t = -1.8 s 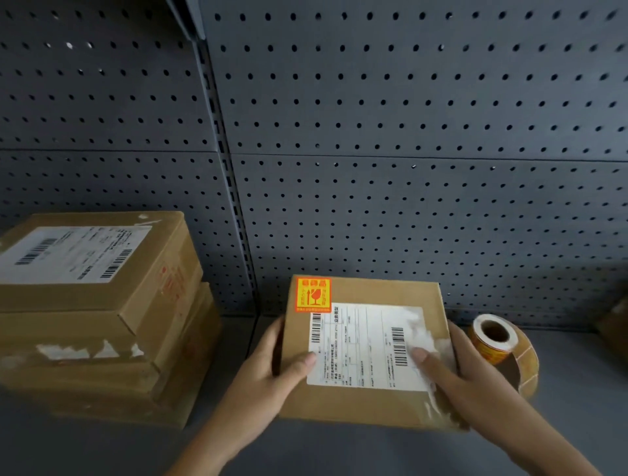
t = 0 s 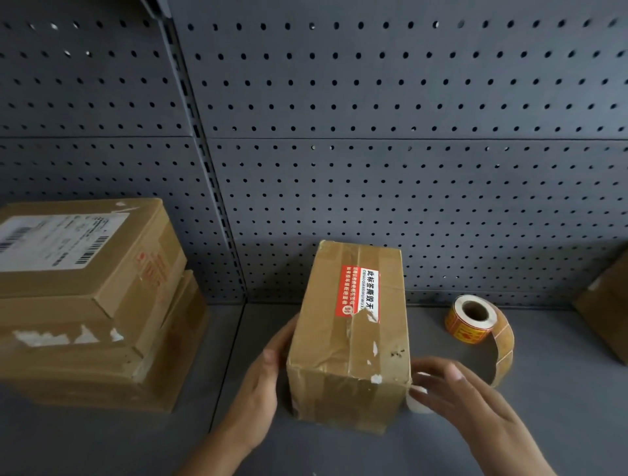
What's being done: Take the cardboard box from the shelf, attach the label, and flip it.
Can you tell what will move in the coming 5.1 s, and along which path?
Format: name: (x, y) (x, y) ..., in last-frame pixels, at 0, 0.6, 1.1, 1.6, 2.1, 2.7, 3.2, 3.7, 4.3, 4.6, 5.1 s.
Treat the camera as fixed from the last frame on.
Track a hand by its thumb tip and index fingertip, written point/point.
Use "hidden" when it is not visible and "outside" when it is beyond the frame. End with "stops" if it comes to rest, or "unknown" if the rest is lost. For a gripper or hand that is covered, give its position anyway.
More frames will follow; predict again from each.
cardboard box with red MAKEUP print: (351, 332) (354, 334) (358, 330) (356, 331) (353, 339) (337, 334) (339, 334) (330, 337) stops
roll of yellow fragile stickers: (472, 319) (472, 319) (472, 319) (472, 319) (472, 319) (472, 319) (472, 319) (481, 321) (492, 312) (495, 311) (484, 305)
yellow and red fragile label: hidden hidden hidden hidden hidden hidden hidden hidden (512, 327) (507, 320) (499, 326)
left hand: (289, 347)/(319, 323) (321, 412)/(280, 350) (268, 349)/(273, 342) (297, 375)/(273, 320) (278, 338)/(272, 300) (285, 305)/(290, 310) (286, 306)/(269, 287) (396, 336)/(394, 293) (471, 320)/(489, 319) (459, 323)/(481, 312) (450, 327)/(478, 314)
right hand: (446, 387)/(405, 374) (407, 257)/(385, 262) (463, 343)/(439, 332) (412, 391)/(427, 313) (414, 335)/(407, 307) (399, 306)/(392, 313) (453, 408)/(445, 357) (481, 383)/(475, 376) (497, 336)/(504, 303) (490, 330)/(500, 322) (507, 324)/(501, 324)

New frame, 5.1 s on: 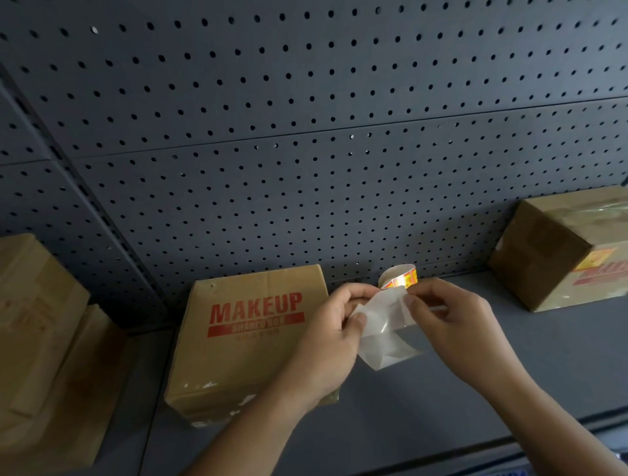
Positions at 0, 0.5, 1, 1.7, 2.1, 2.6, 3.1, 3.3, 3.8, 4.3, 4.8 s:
roll of yellow fragile stickers: (397, 283) (401, 289) (400, 294) (399, 300) stops
yellow and red fragile label: (402, 302) (436, 270) (329, 289) (209, 299) (203, 292) (202, 291) (212, 291) (211, 291) (211, 292) (211, 291) (201, 274)
left hand: (359, 312)/(381, 295) (366, 314)/(385, 290) (324, 283)/(344, 295) (202, 294)/(207, 282) (199, 286)/(194, 268) (201, 283)/(194, 264) (197, 276)/(205, 280) (198, 276)/(204, 287) (196, 280)/(206, 285) (177, 304)/(203, 321) (207, 335)/(196, 300)
right hand: (410, 299)/(403, 300) (459, 263)/(454, 267) (338, 314)/(333, 304) (226, 292)/(218, 292) (218, 281)/(209, 283) (215, 284)/(210, 281) (211, 282)/(233, 280) (213, 279)/(233, 283) (220, 274)/(232, 280) (294, 274)/(317, 249) (308, 317)/(330, 278)

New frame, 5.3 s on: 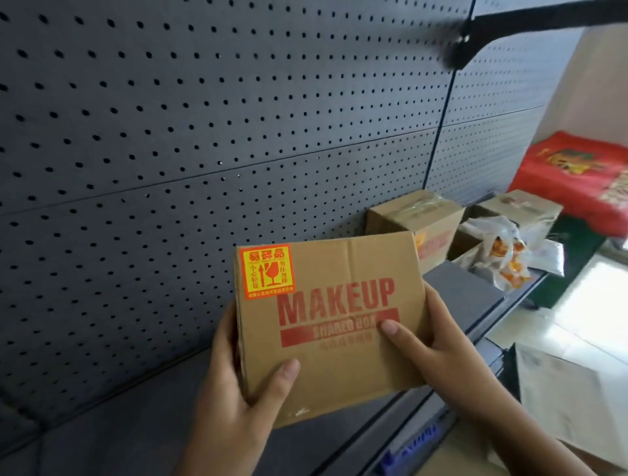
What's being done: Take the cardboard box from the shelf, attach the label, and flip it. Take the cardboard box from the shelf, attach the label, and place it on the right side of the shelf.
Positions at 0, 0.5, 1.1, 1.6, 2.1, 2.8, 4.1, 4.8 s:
cardboard box with red MAKEUP print: (334, 326) (447, 303) (490, 294) (480, 280) (463, 270) (454, 265) hidden hidden
yellow and red fragile label: (267, 271) (417, 256) (465, 255) (469, 259) (463, 278) (455, 282) hidden hidden
left hand: (300, 355)/(249, 295) (470, 323)/(398, 271) (520, 312)/(449, 270) (515, 303)/(449, 264) (491, 300)/(449, 268) (477, 302)/(436, 279) outside unknown
right hand: (387, 325)/(397, 277) (521, 296)/(515, 254) (556, 279)/(552, 243) (535, 272)/(520, 250) (515, 274)/(500, 245) (517, 269)/(497, 252) (373, 442)/(316, 409) outside

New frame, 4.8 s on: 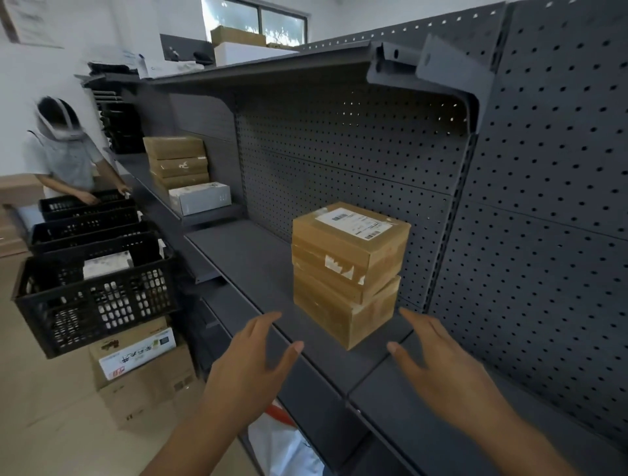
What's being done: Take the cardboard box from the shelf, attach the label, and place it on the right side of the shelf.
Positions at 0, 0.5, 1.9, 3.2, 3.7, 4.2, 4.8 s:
cardboard box with white shipping label and torn patches: (350, 250) (350, 250) (428, 295) (478, 376) (482, 371) (480, 364) (480, 364)
left hand: (302, 338)/(282, 303) (301, 265)/(285, 253) (394, 246)/(397, 232) (444, 336)/(441, 312) (451, 342)/(447, 310) (559, 384)/(575, 351) outside
right hand: (391, 337)/(401, 301) (377, 268)/(388, 243) (480, 293)/(485, 286) (541, 385)/(564, 370) outside outside outside

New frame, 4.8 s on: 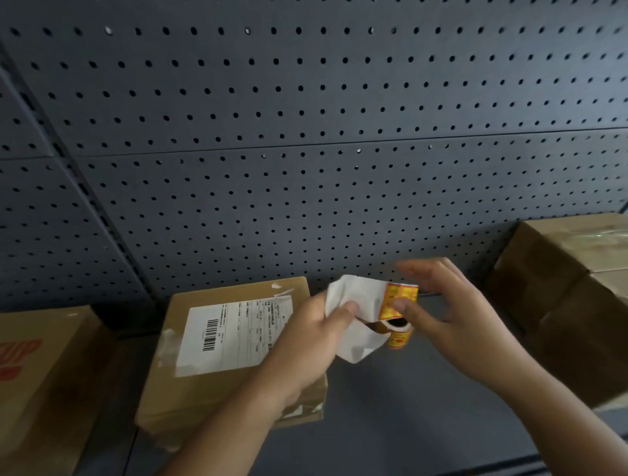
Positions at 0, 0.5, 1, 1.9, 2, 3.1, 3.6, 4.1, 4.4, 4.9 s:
yellow and red fragile label: (398, 300) (385, 290) (383, 313) (390, 297) (369, 306) (185, 307) (183, 306) (190, 306) stops
left hand: (353, 299)/(368, 305) (340, 322)/(357, 301) (354, 333)/(367, 308) (388, 342)/(380, 321) (353, 319)/(366, 325) (172, 300)/(179, 289) (174, 299)/(173, 279) (176, 300)/(173, 285) (174, 291)/(181, 297) (173, 294)/(182, 300)
right hand: (397, 303)/(394, 268) (382, 308)/(385, 301) (397, 312)/(387, 317) (416, 295)/(411, 299) (391, 307)/(388, 307) (199, 300)/(189, 303) (199, 297)/(191, 300) (200, 298)/(203, 291) (192, 295)/(215, 293) (198, 285)/(216, 296)

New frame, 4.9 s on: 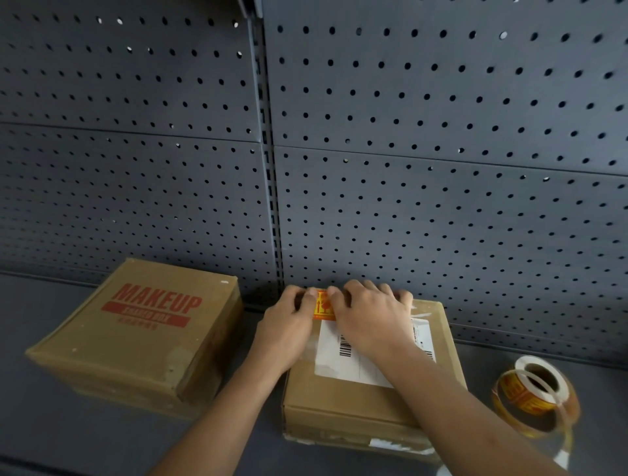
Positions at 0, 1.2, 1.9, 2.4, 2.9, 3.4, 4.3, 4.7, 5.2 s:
cardboard box with white shipping label and torn patches: (368, 376) (408, 359) outside outside outside outside outside outside outside
roll of yellow fragile stickers: (535, 386) (535, 386) hidden hidden hidden hidden (546, 387) (550, 388) (504, 377)
yellow and red fragile label: (324, 304) (351, 283) outside outside outside outside outside outside outside
left hand: (312, 287)/(314, 293) (360, 324)/(343, 296) outside outside outside outside (551, 411)/(573, 372) (553, 409)/(569, 362) (520, 397)/(514, 350)
right hand: (337, 285)/(344, 298) (474, 363)/(475, 335) outside outside outside outside outside outside outside

